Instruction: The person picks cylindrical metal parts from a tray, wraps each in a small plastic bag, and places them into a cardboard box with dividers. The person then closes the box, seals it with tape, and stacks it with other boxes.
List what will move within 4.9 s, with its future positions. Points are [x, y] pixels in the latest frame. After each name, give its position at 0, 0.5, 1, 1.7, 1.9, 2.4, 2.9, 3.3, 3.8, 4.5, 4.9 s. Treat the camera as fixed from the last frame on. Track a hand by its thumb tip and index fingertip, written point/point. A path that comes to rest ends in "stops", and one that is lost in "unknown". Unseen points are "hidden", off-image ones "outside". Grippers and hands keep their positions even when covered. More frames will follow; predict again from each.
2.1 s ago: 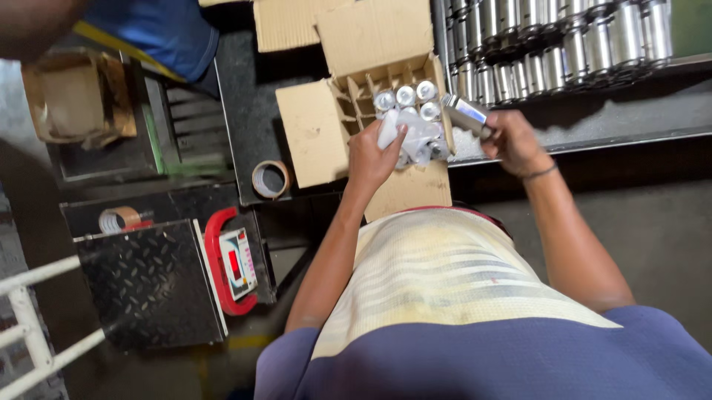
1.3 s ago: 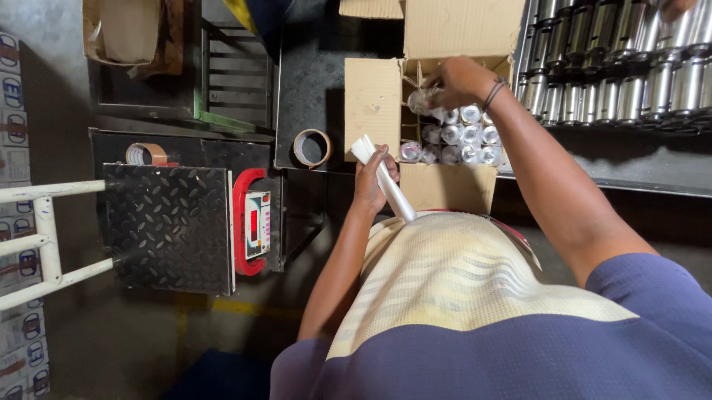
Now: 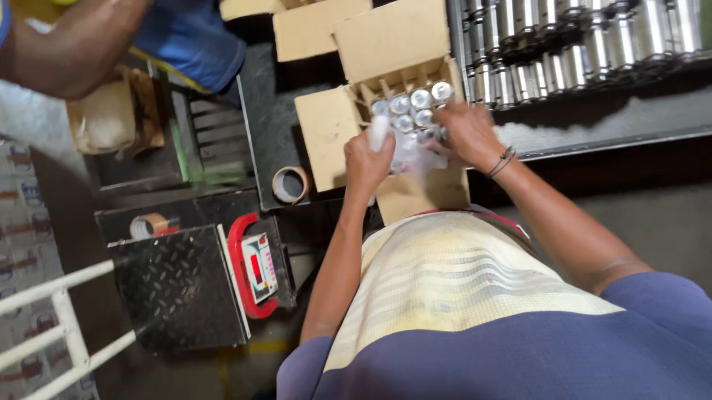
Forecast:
bundle of white plastic bags: [378, 133] [372, 120] [390, 152] [359, 187] [357, 180] [371, 167] [383, 126] [379, 122] [385, 166] [353, 195] [345, 202]
cylindrical metal part: hidden outside [414, 129] [381, 102] [378, 110] stops
cylindrical metal part: hidden hidden hidden hidden hidden hidden hidden outside [416, 160] [375, 148] [372, 147]
small clear plastic bag: [417, 153] [405, 110] [407, 137] [382, 102] [379, 109] [383, 113] stops
small clear plastic bag: hidden hidden hidden hidden hidden hidden [414, 142] [416, 116] [414, 166] [375, 148] [372, 147]
left hand: [393, 135]/[385, 140] [387, 122]/[379, 122] [400, 132]/[402, 134] [356, 167]/[363, 161] [356, 159]/[366, 154] [355, 152]/[362, 140] [404, 132]/[387, 124] [396, 122]/[388, 130] [401, 139]/[405, 143] [353, 166]/[356, 173] [343, 172]/[345, 176]
right hand: [425, 144]/[435, 121] outside [415, 134]/[410, 122] [382, 116]/[389, 99] [376, 106]/[376, 103] [376, 162]/[377, 146] [423, 140]/[422, 106] [511, 19]/[517, 27] [419, 138]/[406, 141] [371, 145]/[366, 135] [362, 124]/[362, 113]

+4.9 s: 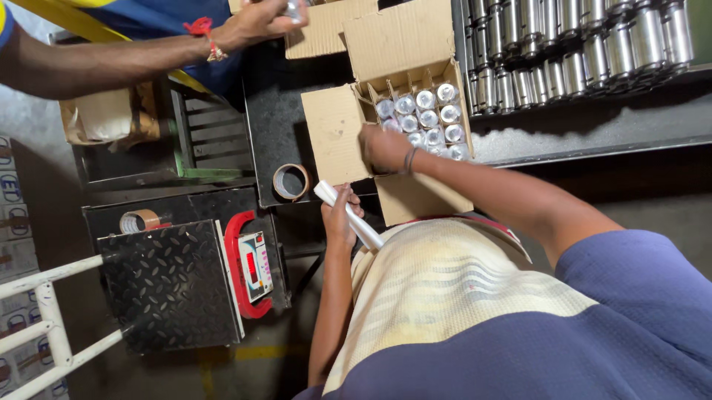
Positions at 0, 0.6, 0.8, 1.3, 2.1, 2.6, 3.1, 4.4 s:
bundle of white plastic bags: [348, 214] [344, 203] [361, 184] [393, 144] [389, 134] [372, 190] [355, 202] [381, 135]
cylindrical metal part: hidden hidden hidden hidden [479, 45] [409, 182] [373, 132] hidden
small clear plastic bag: hidden hidden hidden [421, 150] [421, 123] [401, 174] [373, 132] hidden
left hand: [347, 185]/[348, 189] [348, 178]/[348, 170] [346, 169]/[350, 154] [413, 151]/[407, 150] [407, 128]/[397, 142] [366, 157]/[371, 158] [351, 171]/[350, 178] [392, 130]/[384, 126]
right hand: [366, 139]/[366, 129] [379, 162]/[367, 142] [368, 174]/[368, 161] [425, 154]/[420, 121] [494, 42]/[492, 66] [409, 165]/[400, 164] [365, 140]/[362, 126] [579, 10]/[593, 10]

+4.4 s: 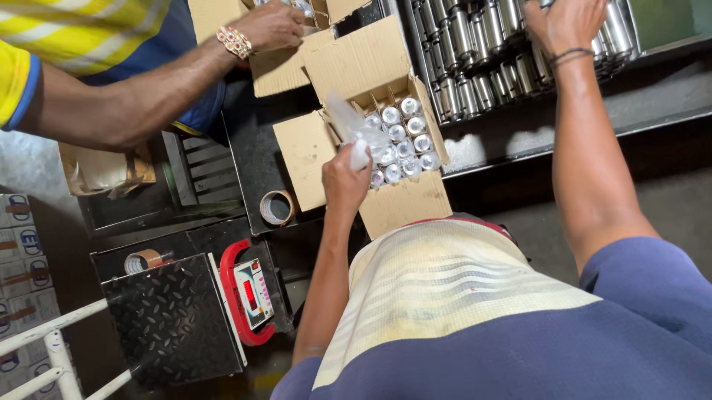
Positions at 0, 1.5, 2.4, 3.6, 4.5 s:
bundle of white plastic bags: [359, 156] [350, 195] [341, 211] [367, 212] [403, 162]
cylindrical metal part: [545, 6] [370, 128] [351, 131] [344, 136] [340, 138]
small clear plastic bag: [354, 122] [353, 149] [337, 140] stops
left hand: [369, 149]/[362, 146] [362, 176]/[349, 171] [334, 175]/[330, 171] [368, 197]/[369, 186] [410, 160]/[405, 164]
right hand: [533, 14]/[547, 12] [372, 126]/[370, 121] [359, 142]/[361, 133] [352, 138]/[339, 121] [445, 150]/[437, 134]

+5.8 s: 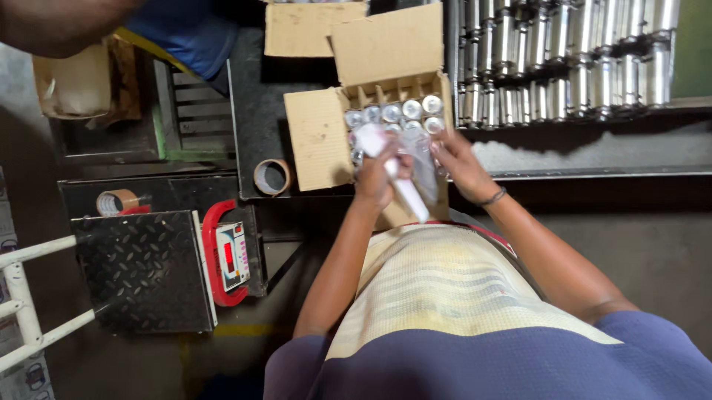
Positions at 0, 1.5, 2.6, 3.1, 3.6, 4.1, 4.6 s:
bundle of white plastic bags: [392, 172] [384, 142] [363, 200] [389, 164] [383, 140] [407, 151] [369, 155]
cylindrical metal part: [428, 156] [351, 96] stops
cylindrical metal part: hidden [565, 36] [374, 91] stops
cylindrical metal part: hidden hidden hidden hidden [563, 35] [431, 157] [403, 151]
small clear plastic bag: [418, 158] [351, 97] [351, 97] [351, 97] [351, 97] [351, 97] hidden
small clear plastic bag: hidden [416, 137] [375, 91] stops
small clear plastic bag: hidden hidden hidden [437, 165] [416, 151] [395, 123] [361, 124]
left hand: [397, 150]/[401, 148] [399, 137]/[391, 144] [361, 172]/[366, 168] [411, 145]/[408, 144] [397, 139]/[385, 146] [415, 154]/[418, 137] [379, 151]/[371, 149]
right hand: [430, 149]/[426, 138] [544, 58]/[563, 58] [382, 113]/[385, 62] [441, 148]/[449, 142] [524, 53]/[552, 48] [441, 155]/[441, 128] [400, 151]/[412, 137]

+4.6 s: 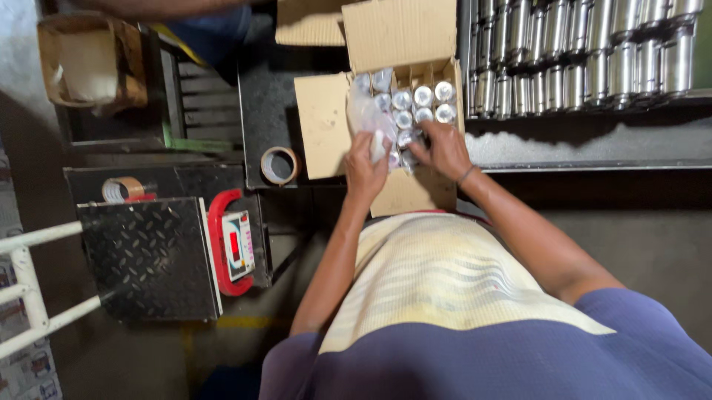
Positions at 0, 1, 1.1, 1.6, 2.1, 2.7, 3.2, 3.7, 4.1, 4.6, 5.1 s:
bundle of white plastic bags: [377, 147] [375, 170] [365, 177] [379, 173] [413, 161] [400, 129] [382, 176] [410, 167] [416, 143] [413, 124] [392, 157]
cylindrical metal part: [412, 142] [421, 159] [438, 138] [403, 77] stops
cylindrical metal part: hidden hidden hidden hidden hidden [461, 125] [456, 73] [424, 74] stops
cylindrical metal part: hidden hidden hidden hidden hidden hidden hidden hidden hidden [621, 39] [468, 157]
small clear plastic bag: [369, 114] [414, 153] [416, 132] [403, 77] stops
small clear plastic bag: hidden hidden hidden hidden [454, 158] [429, 98] [450, 61] [424, 74] stops
small clear plastic bag: hidden hidden hidden hidden hidden hidden hidden hidden [610, 128] [579, 112] [462, 148]
left hand: [388, 142]/[379, 140] [371, 137]/[374, 146] [366, 143]/[368, 151] [382, 151]/[387, 146] [433, 139]/[426, 136] [422, 127]/[418, 121] [386, 144]/[387, 145] [404, 140]/[408, 132] [438, 136]/[425, 132] [430, 121]/[422, 120] [395, 125]/[402, 131]
right hand: [408, 143]/[421, 129] [427, 161]/[420, 146] [433, 144]/[432, 130] [415, 142]/[416, 123] [445, 155]/[448, 123] [472, 125]/[471, 128] [437, 93]/[448, 70] [432, 141]/[433, 142] [463, 144]/[469, 109] [560, 54]/[546, 67] [441, 136]/[443, 119]

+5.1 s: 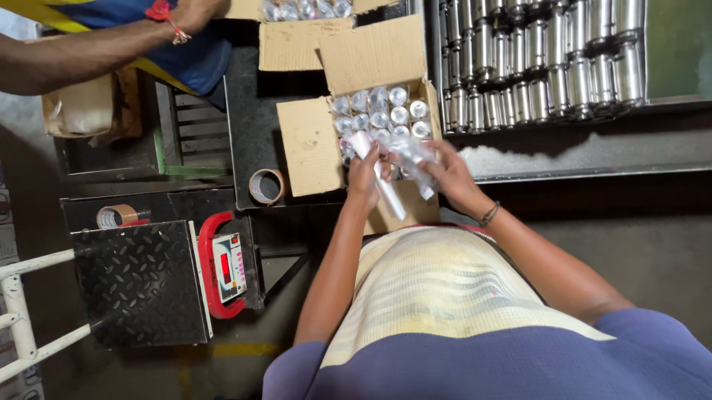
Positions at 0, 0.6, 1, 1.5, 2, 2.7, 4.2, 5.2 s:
cardboard box with dividers: [383, 132] [383, 132] [392, 133] [366, 179] [364, 184] [369, 179] stops
bundle of white plastic bags: [378, 176] [348, 205] [368, 198] [298, 175] [335, 200] [359, 208] [370, 210] [376, 238]
brown tape roll: [267, 186] [267, 186] [267, 186] [267, 186] [267, 186] [267, 186] [373, 169] [373, 213]
cylindrical metal part: [415, 167] [383, 102] [357, 133] [357, 133] hidden hidden hidden hidden
small clear plastic bag: [411, 159] [383, 102] [357, 133] [357, 133] hidden hidden hidden hidden
left hand: [380, 145]/[386, 150] [359, 206]/[350, 205] [380, 185]/[376, 186] [336, 187]/[285, 164] [344, 183]/[338, 159] [385, 193]/[382, 175] [400, 192]/[375, 195] [399, 229]/[380, 216]
right hand: [424, 154]/[425, 138] [421, 92]/[436, 81] [485, 167]/[461, 169] [416, 155]/[442, 105] [374, 215]/[384, 178] [356, 170]/[364, 156] [343, 130]/[352, 122] [391, 170]/[393, 174]

